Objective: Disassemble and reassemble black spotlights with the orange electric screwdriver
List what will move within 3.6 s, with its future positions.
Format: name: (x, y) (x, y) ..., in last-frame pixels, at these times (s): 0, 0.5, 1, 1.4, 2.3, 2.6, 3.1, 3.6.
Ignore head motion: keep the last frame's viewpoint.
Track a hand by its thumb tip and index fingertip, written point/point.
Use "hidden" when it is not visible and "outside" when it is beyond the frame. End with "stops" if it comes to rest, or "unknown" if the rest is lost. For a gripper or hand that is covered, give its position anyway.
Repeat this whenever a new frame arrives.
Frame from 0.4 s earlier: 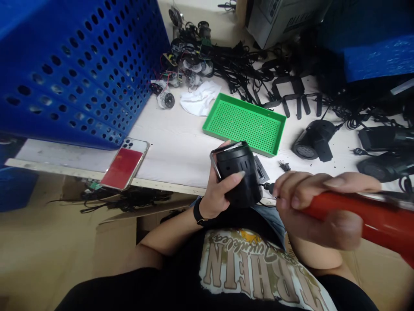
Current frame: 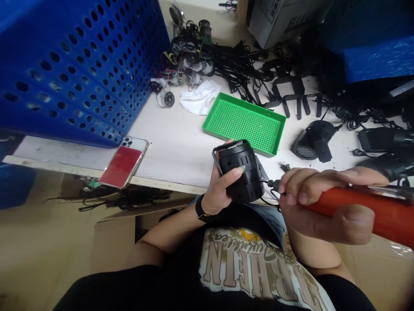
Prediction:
black spotlight with bracket and cord: (239, 172) (237, 172) (234, 169) (229, 169) (236, 165) (237, 166) (238, 165) (234, 164)
orange electric screwdriver: (359, 207) (360, 213) (357, 195) (355, 184) (310, 209) (307, 206) (321, 224) (326, 215)
left hand: (242, 167)/(232, 142) (236, 166)/(231, 146) (229, 163)/(235, 152) (227, 160)/(228, 149) (241, 159)/(228, 149) (241, 154)/(233, 148) (242, 156)/(232, 148) (238, 156)/(227, 146)
right hand: (355, 208)/(348, 182) (385, 230)/(374, 187) unknown

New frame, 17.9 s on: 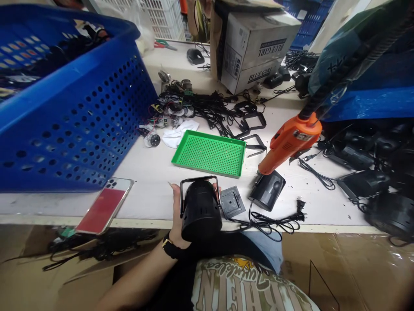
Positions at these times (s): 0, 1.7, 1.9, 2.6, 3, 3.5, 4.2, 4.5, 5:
black spotlight with bracket and cord: (201, 210) (207, 217) (211, 229) (221, 258) (219, 261) (204, 226) (198, 206) (199, 210) (202, 210)
orange electric screwdriver: (290, 143) (290, 143) (290, 143) (290, 143) (290, 143) (297, 112) (274, 183) (282, 195) (289, 220)
left hand: (178, 184)/(209, 184) (180, 186)/(216, 191) (180, 207)/(212, 192) (217, 261)/(221, 201) (215, 256)/(220, 207) (186, 209)/(218, 205) (180, 195)/(207, 186) (181, 199)/(210, 192) (185, 199)/(204, 196)

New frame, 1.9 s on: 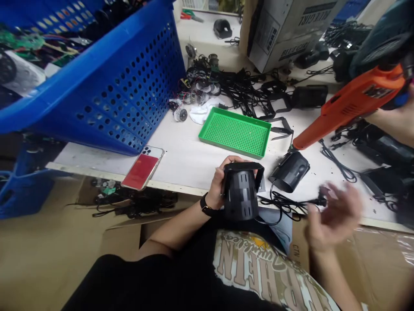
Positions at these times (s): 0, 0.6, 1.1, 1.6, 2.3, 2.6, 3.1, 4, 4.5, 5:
black spotlight with bracket and cord: (241, 192) (249, 217) (246, 220) (231, 191) (225, 175) (226, 178) (228, 179) (227, 175) stops
orange electric screwdriver: (349, 104) (349, 104) (349, 104) (336, 82) (283, 144) (291, 157) (302, 182) (306, 174) (307, 179) (311, 183)
left hand: (218, 166)/(241, 162) (247, 217)/(247, 173) (243, 215)/(247, 177) (216, 174)/(243, 176) (211, 161)/(231, 159) (212, 165)/(235, 165) (214, 167)/(229, 168) (214, 162)/(229, 163) (211, 162)/(228, 162) (210, 163)/(224, 163)
right hand: (307, 206)/(337, 183) (257, 213)/(260, 172) (254, 178)/(242, 185) (296, 101)/(323, 89) (328, 160)/(280, 123) (303, 189)/(284, 138) (282, 184)/(290, 159) (282, 169)/(289, 144) (298, 174)/(298, 147) (303, 177)/(302, 153)

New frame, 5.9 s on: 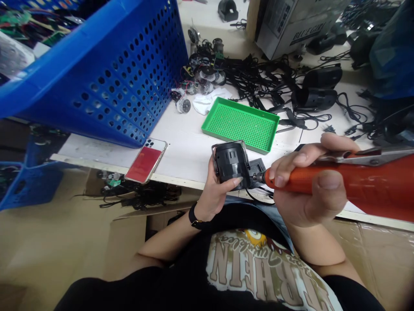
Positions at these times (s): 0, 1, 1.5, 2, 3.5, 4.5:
black spotlight with bracket and cord: (231, 165) (234, 166) (239, 171) (243, 170) (246, 171) (249, 175)
orange electric screwdriver: (353, 183) (341, 178) (351, 179) (350, 177) (335, 172) (347, 172)
left hand: (241, 177)/(221, 149) (249, 184)/(218, 150) (256, 190)/(223, 152) (259, 188)/(228, 154) (264, 193)/(238, 152) (256, 181)/(242, 155)
right hand: (317, 174)/(328, 146) (405, 187)/(408, 136) (300, 169)/(321, 144) (314, 163)/(353, 123) (315, 165)/(325, 130) (355, 159)/(365, 120)

